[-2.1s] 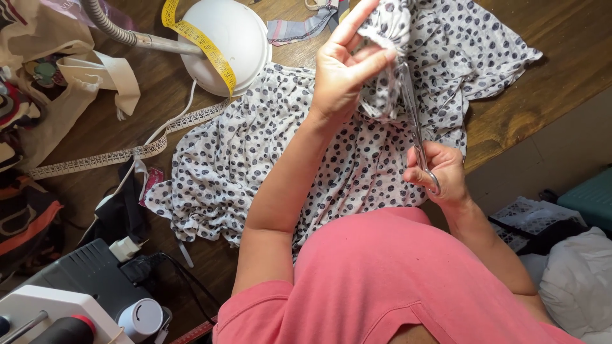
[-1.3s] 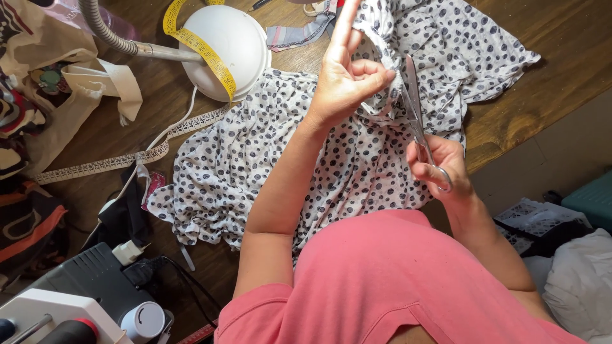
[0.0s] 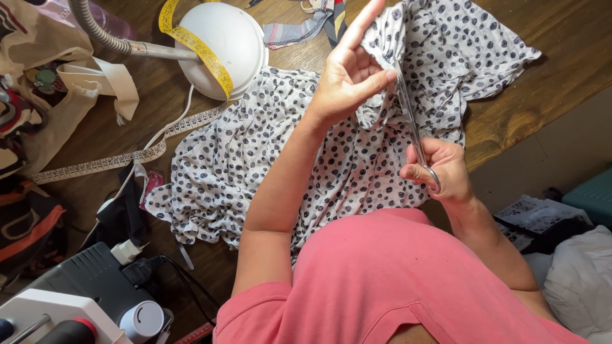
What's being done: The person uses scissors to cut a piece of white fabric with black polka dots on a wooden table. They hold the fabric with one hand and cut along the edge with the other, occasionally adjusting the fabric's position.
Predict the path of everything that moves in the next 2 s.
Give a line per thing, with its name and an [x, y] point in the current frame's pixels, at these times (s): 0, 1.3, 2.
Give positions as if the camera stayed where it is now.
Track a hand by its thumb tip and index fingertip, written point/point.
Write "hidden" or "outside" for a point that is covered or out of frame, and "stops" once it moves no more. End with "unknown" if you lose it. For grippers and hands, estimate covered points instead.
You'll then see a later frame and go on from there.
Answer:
left hand: [398, 73]/[376, 3] [402, 100]/[380, 5] [403, 104]/[384, 9]
right hand: [401, 171]/[410, 165] [414, 165]/[409, 156] [415, 165]/[409, 156]

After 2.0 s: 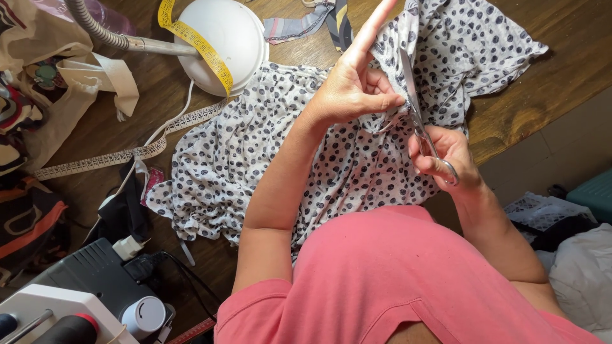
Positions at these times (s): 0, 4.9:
white fabric with black polka dots: [354, 143] [392, 124]
left hand: [406, 100]/[387, 2] [310, 144]/[300, 151]

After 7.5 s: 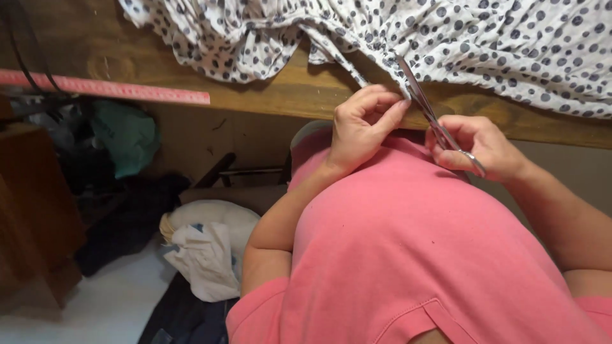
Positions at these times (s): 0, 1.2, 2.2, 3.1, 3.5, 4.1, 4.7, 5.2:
metal scissors: [433, 119] [428, 115] [431, 121] [429, 118] [438, 123] [432, 115] [433, 114] [421, 107]
left hand: [404, 105]/[403, 106] [388, 80]/[400, 87] [393, 82]/[395, 89] [390, 89]/[394, 91] [383, 79]/[387, 77] [376, 74]/[385, 89] [377, 74]/[391, 81] [382, 87]/[384, 89]
right hand: [435, 157]/[432, 151] [405, 155]/[444, 129] [409, 163]/[443, 139] [419, 171]/[443, 136] [429, 170]/[454, 142] [421, 163]/[453, 131] [425, 156]/[454, 135] [416, 165]/[440, 127]

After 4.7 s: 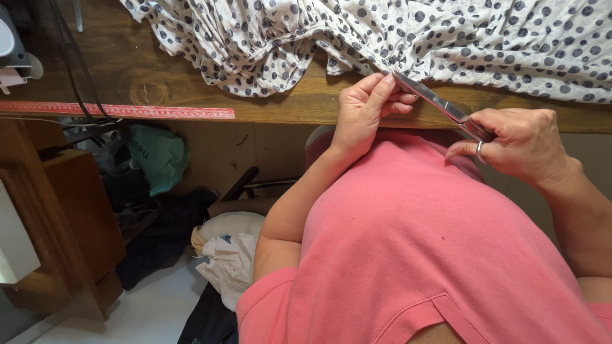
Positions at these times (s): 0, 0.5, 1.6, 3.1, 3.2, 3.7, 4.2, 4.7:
white fabric with black polka dots: [378, 36] [375, 34] [372, 32] [357, 26] [356, 24] [355, 22] [346, 14] [331, 1]
metal scissors: [451, 112] [438, 106] [437, 104] [425, 99] [426, 96] [422, 91] [423, 101] [392, 119]
left hand: [391, 78]/[405, 83] [398, 89]/[399, 91] [372, 69]/[384, 83] [378, 73]/[398, 72] [381, 73]/[400, 72] [379, 73]/[395, 69] [366, 51]/[360, 65] [385, 37]/[386, 43]
right hand: [446, 154]/[475, 131] [438, 163]/[459, 124] [430, 152]/[459, 122] [412, 151]/[449, 121] [415, 143]/[451, 118] [414, 134]/[450, 109] [407, 148]/[440, 121] [363, 146]/[394, 136]

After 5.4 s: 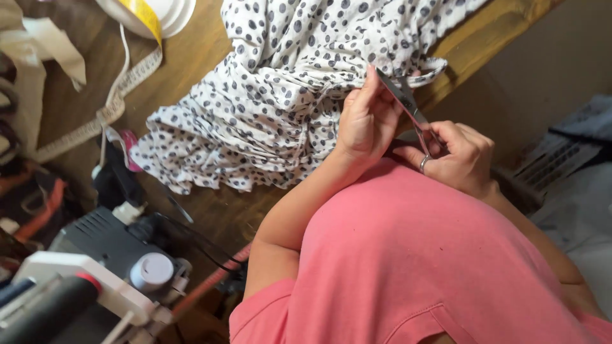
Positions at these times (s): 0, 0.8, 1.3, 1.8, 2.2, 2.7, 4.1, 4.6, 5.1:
white fabric with black polka dots: [306, 86] [294, 95] [295, 99] [295, 93] [294, 95] stops
metal scissors: [414, 115] [415, 127] [408, 125] [413, 119] [417, 129] [408, 126] [413, 132] [417, 130] [419, 134]
left hand: [375, 68]/[393, 78] [370, 72]/[390, 74] [376, 75]/[404, 81] [383, 81]/[403, 94] [378, 71]/[389, 77] [369, 82]/[384, 75] [375, 86]/[386, 81] [372, 86]/[379, 93] [376, 96]/[377, 90]
right hand: [398, 146]/[423, 134] [390, 157]/[422, 154] [379, 165]/[414, 147] [384, 153]/[416, 140] [393, 164]/[421, 152] [387, 175]/[416, 146] [399, 178]/[412, 158] [405, 178]/[417, 168] [412, 183]/[418, 169]

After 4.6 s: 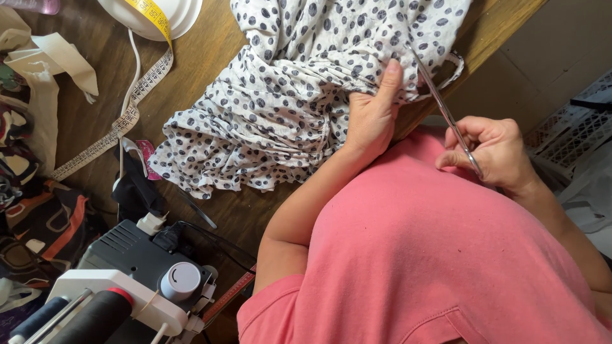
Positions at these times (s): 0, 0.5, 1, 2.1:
left hand: [395, 67]/[404, 73] [399, 77]/[399, 71] [414, 82]/[396, 61] [426, 110]/[422, 98]
right hand: [436, 162]/[447, 150] [446, 166]/[449, 151] [429, 150]/[438, 133] [442, 144]/[447, 132]

